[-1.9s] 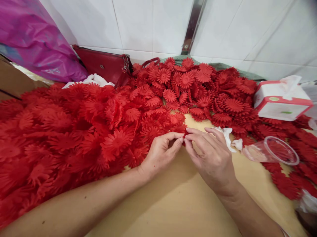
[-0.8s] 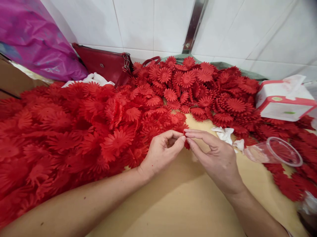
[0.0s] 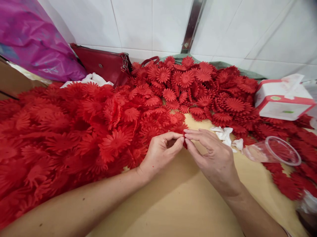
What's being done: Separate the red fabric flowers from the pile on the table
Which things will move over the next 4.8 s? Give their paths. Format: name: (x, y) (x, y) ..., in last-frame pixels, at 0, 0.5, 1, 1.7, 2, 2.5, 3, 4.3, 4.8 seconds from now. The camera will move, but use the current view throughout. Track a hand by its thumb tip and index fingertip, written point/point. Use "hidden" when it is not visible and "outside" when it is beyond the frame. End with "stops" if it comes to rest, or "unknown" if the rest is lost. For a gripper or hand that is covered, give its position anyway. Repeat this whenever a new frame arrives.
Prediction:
red fabric flower: (185, 141) (185, 141) (185, 141) (184, 138) (187, 140) (185, 146) (185, 146) (183, 135) (188, 130)
left hand: (186, 139)/(191, 141) (187, 140)/(191, 141) (186, 139)/(191, 141) (183, 141)/(186, 144) (186, 142)/(187, 147) (186, 140)/(186, 149) (186, 140)/(185, 150) (180, 129)/(177, 140) (188, 135)/(184, 138)
right hand: (188, 140)/(183, 137) (189, 140)/(183, 137) (189, 141)/(183, 138) (186, 142)/(184, 142) (190, 141)/(187, 142) (189, 141)/(184, 138) (189, 142)/(184, 140) (188, 140)/(189, 126) (195, 135)/(199, 128)

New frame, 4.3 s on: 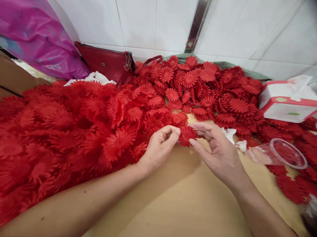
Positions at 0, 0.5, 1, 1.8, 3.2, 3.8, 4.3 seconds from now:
red fabric flower: (186, 136) (191, 130) (189, 136) (188, 133) (180, 129) (188, 135) (184, 136)
left hand: (183, 129)/(180, 141) (191, 135)/(187, 138) (191, 139)/(190, 140) (191, 135)/(188, 140) (171, 127)/(166, 130) (193, 140)/(188, 139) (190, 136)/(180, 144)
right hand: (191, 140)/(192, 126) (198, 135)/(203, 129) (193, 138)/(189, 135) (192, 138)/(194, 134) (211, 127)/(213, 130) (199, 134)/(197, 135) (189, 142)/(186, 132)

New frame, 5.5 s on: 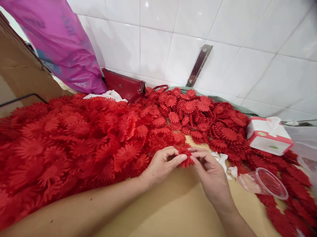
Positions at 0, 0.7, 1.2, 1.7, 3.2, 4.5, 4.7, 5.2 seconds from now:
red fabric flower: (185, 157) (182, 150) (181, 150) (185, 154) (183, 158) (186, 157) (186, 155) (186, 157)
left hand: (187, 156)/(183, 167) (183, 150)/(179, 156) (184, 149)/(181, 154) (188, 155)/(183, 162) (187, 162)/(186, 155) (189, 160)/(184, 169) (186, 155)/(179, 169) (190, 160)/(184, 167)
right hand: (191, 157)/(190, 158) (200, 151)/(207, 145) (200, 151)/(200, 143) (191, 159)/(192, 146) (189, 157)/(187, 154) (189, 158)/(188, 161) (196, 155)/(194, 151) (189, 160)/(189, 158)

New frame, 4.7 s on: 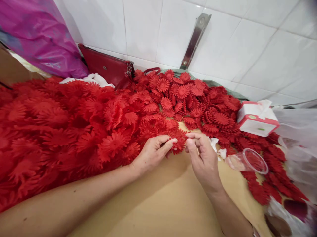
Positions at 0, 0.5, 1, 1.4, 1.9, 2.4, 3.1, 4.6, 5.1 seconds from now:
red fabric flower: (178, 140) (177, 143) (180, 142) (178, 142) (178, 140) (173, 136) (189, 158) (180, 148) (177, 138)
red fabric flower: hidden hidden hidden hidden hidden (205, 129) hidden hidden (221, 151)
left hand: (178, 140)/(170, 154) (182, 145)/(176, 152) (181, 148)/(177, 149) (180, 146)/(178, 147) (178, 145)/(177, 146) (165, 132)/(162, 129) (192, 180)/(193, 173) (178, 154)/(188, 144) (177, 141)/(177, 131)
right hand: (188, 140)/(186, 137) (181, 145)/(181, 143) (185, 141)/(182, 147) (181, 144)/(182, 147) (185, 142)/(183, 143) (202, 135)/(201, 135) (197, 134)/(190, 128) (224, 152)/(217, 152) (223, 162)/(212, 159)

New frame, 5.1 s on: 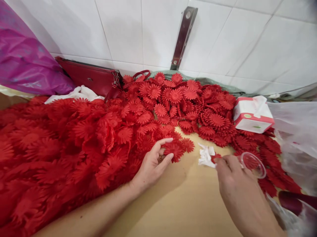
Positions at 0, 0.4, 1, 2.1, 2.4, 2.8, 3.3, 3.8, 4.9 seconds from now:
red fabric flower: (173, 150) (176, 153) (184, 161) (188, 165) (184, 165) (185, 168) (187, 169) (178, 155) (178, 164)
red fabric flower: (216, 159) (221, 163) stops
small crumpled white tissue: hidden (196, 183) hidden hidden hidden (217, 187) stops
left hand: (173, 154)/(173, 141) (179, 157)/(174, 155) (180, 165)/(182, 164) (175, 167)/(183, 173) (184, 171)/(185, 161) (185, 174)/(183, 169) (183, 168)/(181, 172) (173, 154)/(173, 160) (176, 169)/(171, 171)
right hand: (219, 170)/(209, 166) (198, 178)/(197, 185) (202, 162)/(200, 153) (188, 165)/(185, 158) (182, 165)/(181, 168) (183, 165)/(182, 172) (185, 164)/(183, 174) (184, 164)/(181, 160) (190, 162)/(193, 148)

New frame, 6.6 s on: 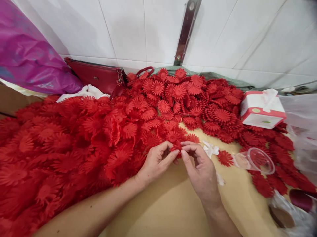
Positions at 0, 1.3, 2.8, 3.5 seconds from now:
left hand: (180, 152)/(175, 156) (181, 153)/(180, 154) (182, 152)/(180, 147) (183, 151)/(178, 157)

